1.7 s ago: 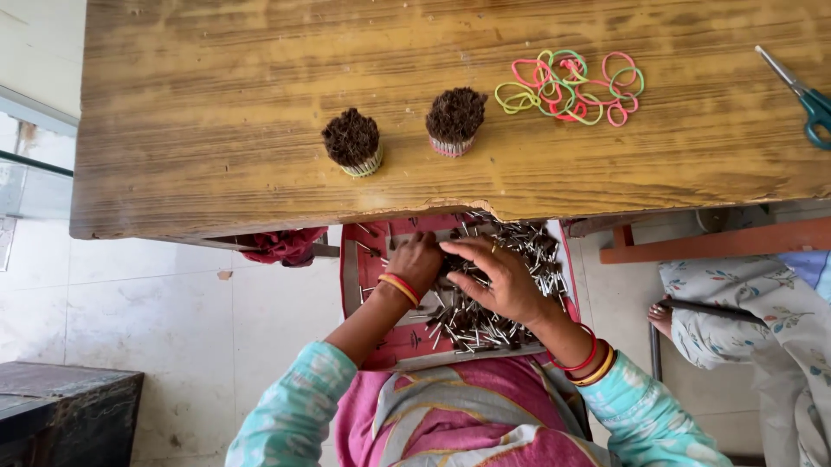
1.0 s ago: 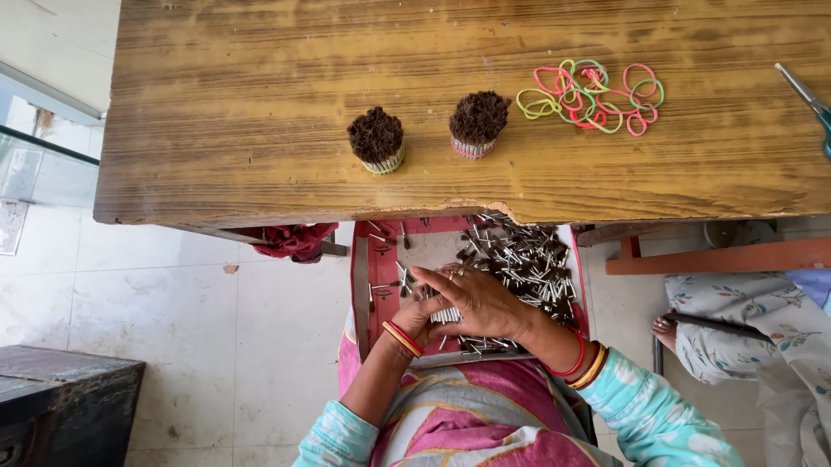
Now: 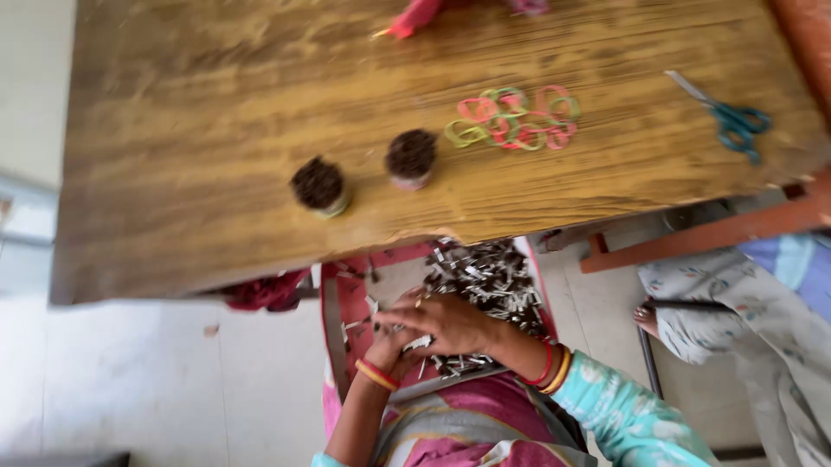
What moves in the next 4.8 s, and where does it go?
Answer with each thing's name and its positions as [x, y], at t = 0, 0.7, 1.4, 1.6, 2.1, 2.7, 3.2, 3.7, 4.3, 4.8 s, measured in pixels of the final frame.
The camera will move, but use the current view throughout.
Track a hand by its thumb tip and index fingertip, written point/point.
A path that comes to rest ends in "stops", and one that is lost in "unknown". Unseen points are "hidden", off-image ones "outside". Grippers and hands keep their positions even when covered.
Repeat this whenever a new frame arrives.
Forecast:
bundle of brown brush tips with metal ferrules: [408, 332] [400, 336] [390, 340] [381, 337] [381, 330] [382, 328] [380, 323] [368, 331] [359, 341] [351, 349]
left hand: [421, 327]/[419, 292] [442, 288]/[449, 262] [406, 333]/[398, 301] [401, 334]/[396, 296] [384, 317]/[384, 301] [402, 326]/[392, 291] [405, 336]/[392, 287] [391, 324]/[382, 303] [362, 330]/[360, 320] [356, 337]/[346, 332]
right hand: [407, 356]/[378, 311] [474, 297]/[463, 274] [390, 369]/[352, 317] [384, 372]/[345, 321] [393, 323]/[375, 315] [386, 381]/[347, 304] [387, 361]/[357, 305] [383, 321]/[363, 304] [358, 285]/[342, 279] [338, 295]/[333, 279]

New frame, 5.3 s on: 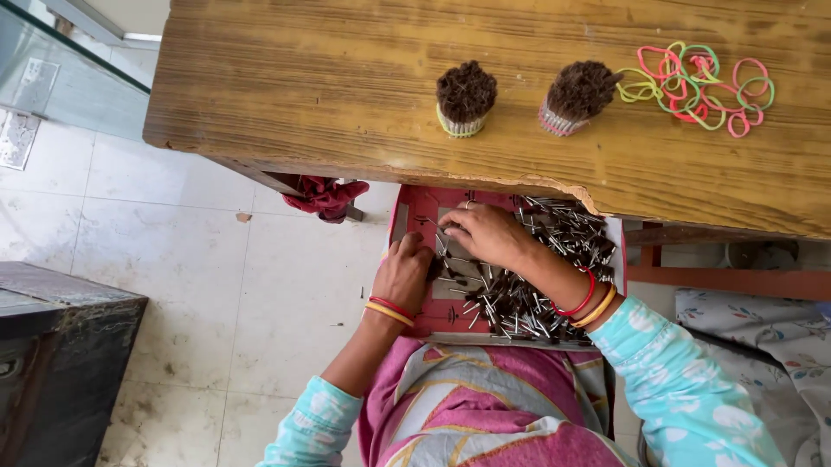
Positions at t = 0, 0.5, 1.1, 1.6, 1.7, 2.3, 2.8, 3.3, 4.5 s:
bundle of brown brush tips with metal ferrules: [430, 267] [451, 285] [472, 275] [501, 272] [495, 265] [494, 248] [475, 272] [482, 291] [479, 269]
left hand: [427, 264]/[427, 254] [442, 285]/[443, 277] [494, 286]/[500, 265] [498, 290]/[500, 276] [491, 278]/[495, 267] [497, 254]/[498, 237] [481, 258]/[492, 252] [493, 274]/[493, 250] [495, 288]/[490, 230]
right hand: [447, 241]/[443, 232] [499, 245]/[490, 237] [477, 316]/[471, 245] [535, 270]/[533, 241] [539, 268]/[536, 242] [531, 265]/[529, 237] [508, 266]/[504, 251] [469, 331]/[475, 250] [491, 291]/[481, 262]

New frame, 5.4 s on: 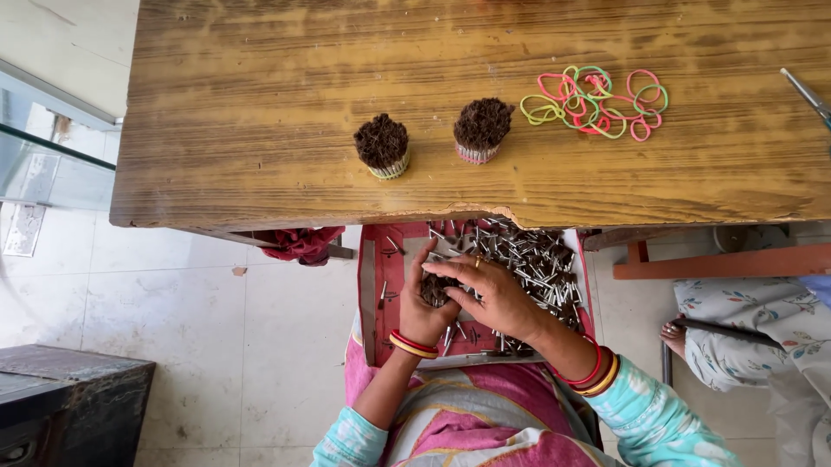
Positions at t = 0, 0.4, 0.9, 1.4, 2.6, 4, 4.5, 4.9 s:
bundle of brown brush tips with metal ferrules: [438, 288] [426, 279] [446, 292] [443, 288] [454, 301] [444, 289] [441, 282] [436, 282]
left hand: [458, 294]/[435, 240] [439, 275]/[436, 254] [451, 285]/[453, 257] [467, 300]/[467, 256] [463, 290]/[470, 251] [463, 295]/[466, 253] [449, 278]/[463, 271] [457, 292]/[460, 251]
right hand: [449, 292]/[430, 269] [438, 307]/[431, 276] [444, 328]/[424, 264] [444, 328]/[424, 261] [452, 324]/[428, 261] [439, 321]/[412, 252] [441, 313]/[411, 235] [434, 332]/[408, 258]

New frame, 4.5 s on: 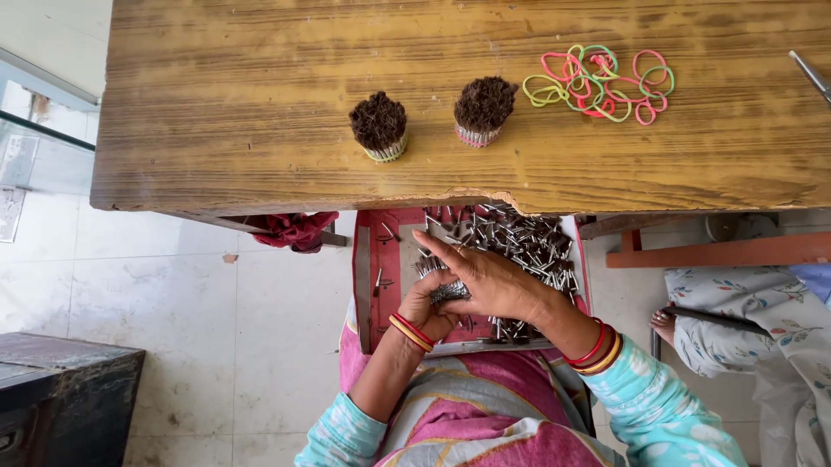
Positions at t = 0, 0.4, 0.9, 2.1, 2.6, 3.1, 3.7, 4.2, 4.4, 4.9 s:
bundle of brown brush tips with metal ferrules: [443, 279] [438, 279] [485, 277] [507, 266] [500, 282] [488, 272] [472, 271] [473, 276] [470, 263] [556, 200]
yellow rubber band: [540, 90] [540, 90] [540, 90] hidden [451, 240] [430, 250] [481, 251] [461, 245] [455, 243] [537, 199]
yellow rubber band: [548, 96] [548, 96] [548, 96] hidden [459, 253] hidden hidden hidden hidden hidden
left hand: [452, 275]/[466, 268] [460, 290]/[463, 248] [496, 298]/[471, 222] [558, 48]/[548, 50] [450, 249]/[448, 239] [428, 257]/[420, 236] [496, 298]/[481, 237] [495, 293]/[479, 228] [449, 261]/[452, 226] [434, 268]/[441, 245]
right hand: [444, 312]/[416, 232] [437, 331]/[412, 256] [471, 281]/[482, 272] [512, 240]/[501, 242] [507, 249]/[494, 255] [499, 238]/[484, 244] [481, 232]/[466, 231] [469, 243]/[448, 230] [471, 231]/[459, 238] [553, 166]/[549, 174]

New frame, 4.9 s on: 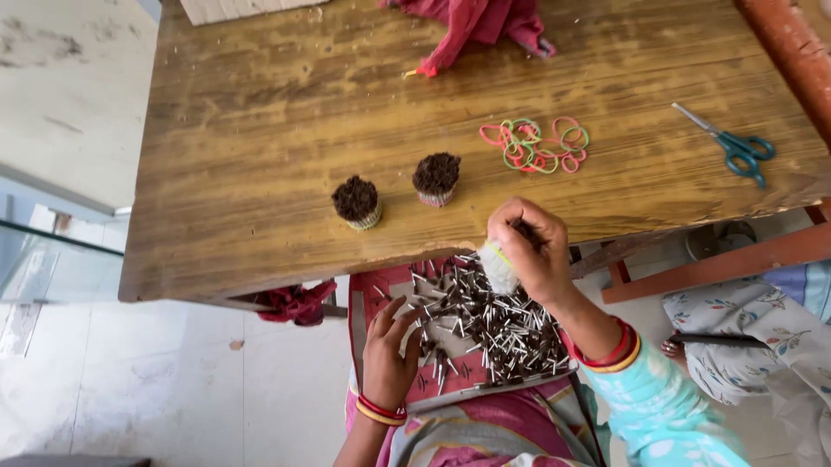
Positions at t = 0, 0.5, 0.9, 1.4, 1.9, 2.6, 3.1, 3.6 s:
bundle of brown brush tips with metal ferrules: [508, 256] [491, 205] [487, 208] [482, 193] stops
yellow rubber band: [500, 256] hidden hidden hidden hidden [475, 212] stops
single brush tip with metal ferrule: hidden hidden [530, 209] [504, 226] hidden hidden hidden hidden
left hand: [418, 331]/[421, 308] [498, 220]/[494, 165] [503, 203]/[494, 188] [497, 191]/[497, 144] [498, 214]/[509, 172] [531, 343]/[527, 275] [478, 360]/[473, 323] [450, 318]/[462, 314]
right hand: [494, 229]/[495, 236] [478, 237]/[499, 140] [530, 249]/[549, 205] [517, 237]/[513, 224] [492, 295]/[479, 278] [551, 316]/[550, 288] [490, 330]/[484, 294] [460, 317]/[454, 301]

